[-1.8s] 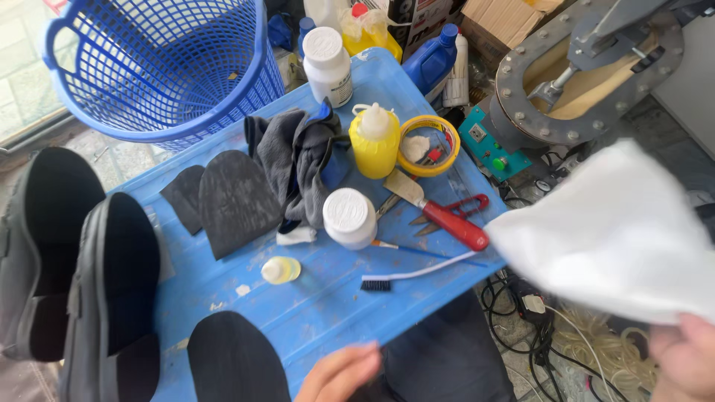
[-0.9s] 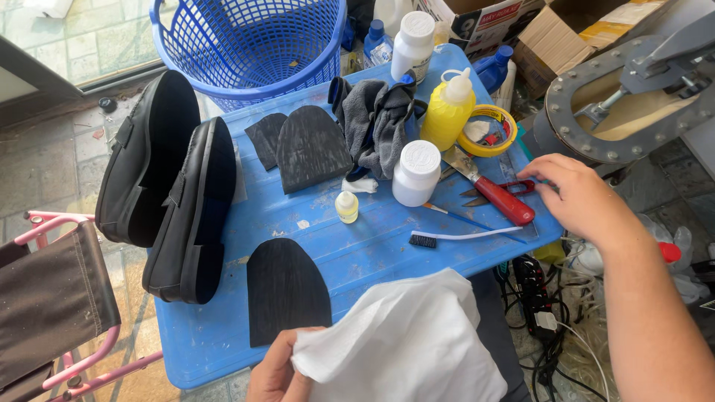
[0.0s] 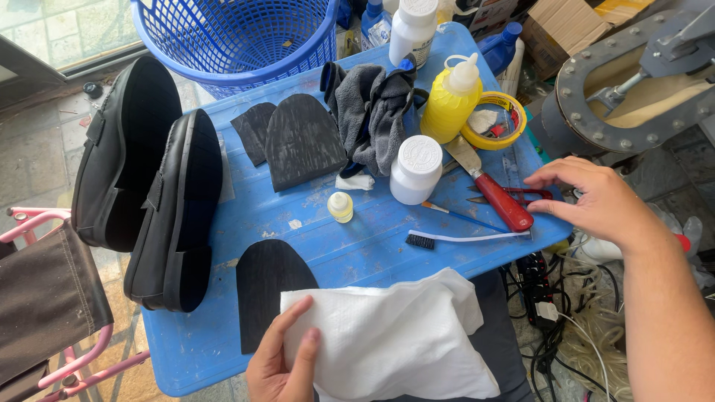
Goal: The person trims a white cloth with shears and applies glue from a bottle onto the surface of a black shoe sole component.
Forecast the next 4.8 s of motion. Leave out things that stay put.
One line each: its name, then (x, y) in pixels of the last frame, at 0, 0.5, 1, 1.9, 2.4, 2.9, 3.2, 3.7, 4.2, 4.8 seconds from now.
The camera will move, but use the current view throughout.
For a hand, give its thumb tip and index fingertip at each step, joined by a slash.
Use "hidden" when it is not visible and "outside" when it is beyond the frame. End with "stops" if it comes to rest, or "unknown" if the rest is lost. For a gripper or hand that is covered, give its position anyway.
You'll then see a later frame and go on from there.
white cloth: (391, 338) (397, 339) (397, 342) (369, 384) outside (240, 340) (254, 330) (247, 334) stops
red-handled thread snips: (522, 195) (556, 198) (588, 233) (399, 331) (391, 367) (386, 324) (401, 313) (393, 330) (390, 355) (366, 350)
left hand: (314, 331)/(307, 304) (335, 329)/(320, 291) (336, 331)/(331, 300) (339, 382)/(293, 305) outside outside/(364, 386) (380, 387)/(389, 337) (341, 344)/(341, 328) (348, 344)/(351, 336) (349, 354)/(344, 337)
right hand: (538, 210)/(535, 182) (564, 218)/(555, 191) (597, 269)/(582, 244) (377, 343)/(371, 333) (384, 385)/(372, 373) (364, 342)/(366, 337) (381, 331)/(379, 319) (403, 342)/(381, 326) (400, 356)/(388, 364) (374, 351)/(357, 360)

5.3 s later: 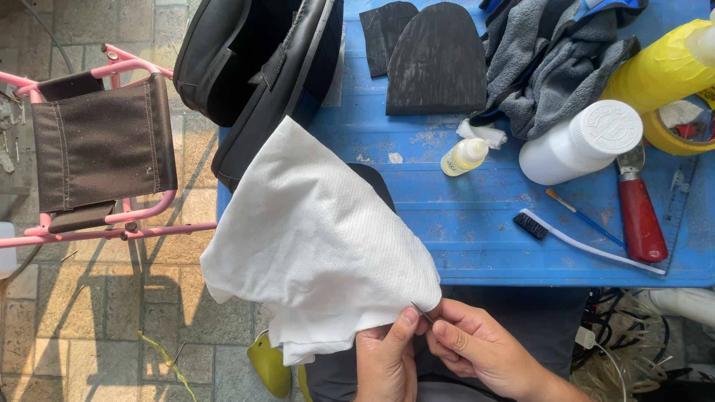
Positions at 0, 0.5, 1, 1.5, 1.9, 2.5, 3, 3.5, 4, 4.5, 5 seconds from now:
left hand: (411, 311)/(405, 295) (410, 310)/(399, 289) (407, 310)/(400, 290) (408, 312)/(399, 287) (401, 312)/(378, 280) (397, 303)/(382, 283) (398, 304)/(380, 281) (401, 307)/(382, 283) (403, 307)/(383, 281) (391, 310)/(375, 280) (390, 301)/(370, 276)
right hand: (440, 322)/(417, 329) (440, 321)/(409, 315) (436, 319)/(406, 310) (432, 316)/(407, 283) (432, 317)/(409, 291) (426, 319)/(407, 283) (426, 318)/(407, 288) (428, 318)/(410, 287) (430, 315)/(414, 292) (425, 316)/(406, 292) (425, 314)/(404, 307)

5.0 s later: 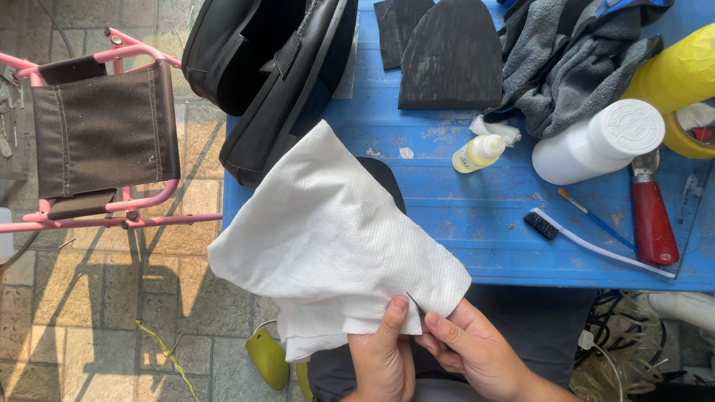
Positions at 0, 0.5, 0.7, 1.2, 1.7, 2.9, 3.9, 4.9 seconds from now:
left hand: (399, 300)/(378, 274) (405, 302)/(393, 280) (406, 301)/(395, 279) (406, 303)/(389, 279) (403, 298)/(395, 280) (411, 304)/(396, 278) (411, 304)/(397, 278) (399, 300)/(390, 281)
right hand: (434, 313)/(412, 306) (435, 312)/(414, 318) (437, 310)/(424, 326) (440, 313)/(427, 326) (445, 317)/(423, 318) (441, 316)/(420, 316) (441, 314)/(432, 334) (442, 324)/(417, 310)

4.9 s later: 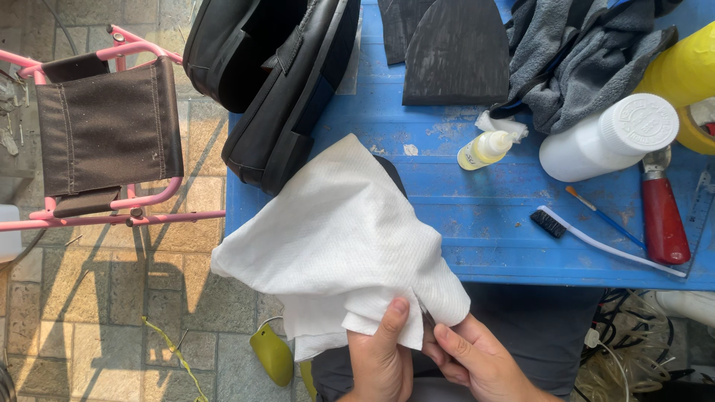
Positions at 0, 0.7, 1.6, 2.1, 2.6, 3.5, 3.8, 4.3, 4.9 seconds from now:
white cloth: (341, 251) (343, 252) (351, 253) stops
red-handled thread snips: (430, 322) (427, 314) (428, 308) (430, 309) (433, 315) (433, 314) (442, 331) (474, 312) (536, 348)
left hand: (401, 300)/(392, 279) (401, 300)/(394, 284) (413, 303)/(404, 291) (414, 305)/(403, 290) (414, 302)/(406, 290) (415, 306)/(407, 291) (408, 304)/(395, 277) (422, 313)/(416, 286) (411, 298)/(408, 284)
right hand: (444, 323)/(419, 308) (442, 322)/(427, 339) (440, 318)/(427, 324) (441, 319)/(422, 316) (443, 324)/(424, 314) (442, 323)/(423, 314) (444, 346)/(428, 315) (475, 327)/(455, 264) (475, 349)/(511, 350)

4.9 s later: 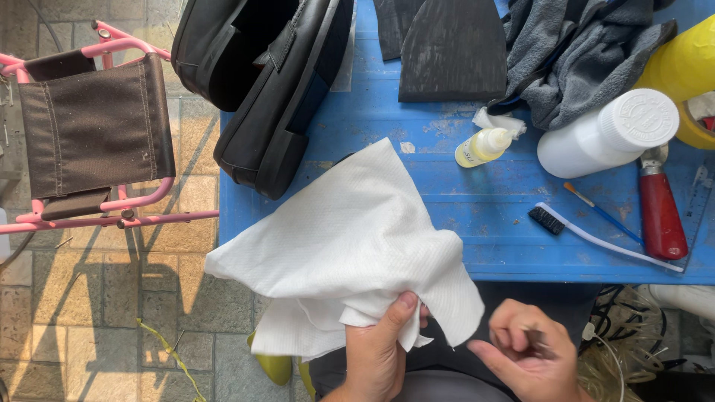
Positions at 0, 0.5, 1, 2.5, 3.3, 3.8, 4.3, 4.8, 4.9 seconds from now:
red-handled thread snips: (536, 344) (484, 365) (485, 345) (435, 312) stops
left hand: (409, 296)/(406, 281) (412, 306)/(393, 271) (409, 306)/(397, 274) (420, 305)/(408, 285) (419, 306)/(405, 283) (419, 309)/(413, 292) (418, 311)/(415, 298) (410, 298)/(401, 283) (410, 297)/(402, 284)
right hand: (474, 345)/(511, 346) (427, 309)/(471, 323) (448, 304)/(488, 305) (446, 319)/(423, 328) (445, 313)/(430, 334) (442, 312)/(430, 338) (444, 314)/(427, 329) (445, 316)/(426, 333) (443, 315)/(426, 339)

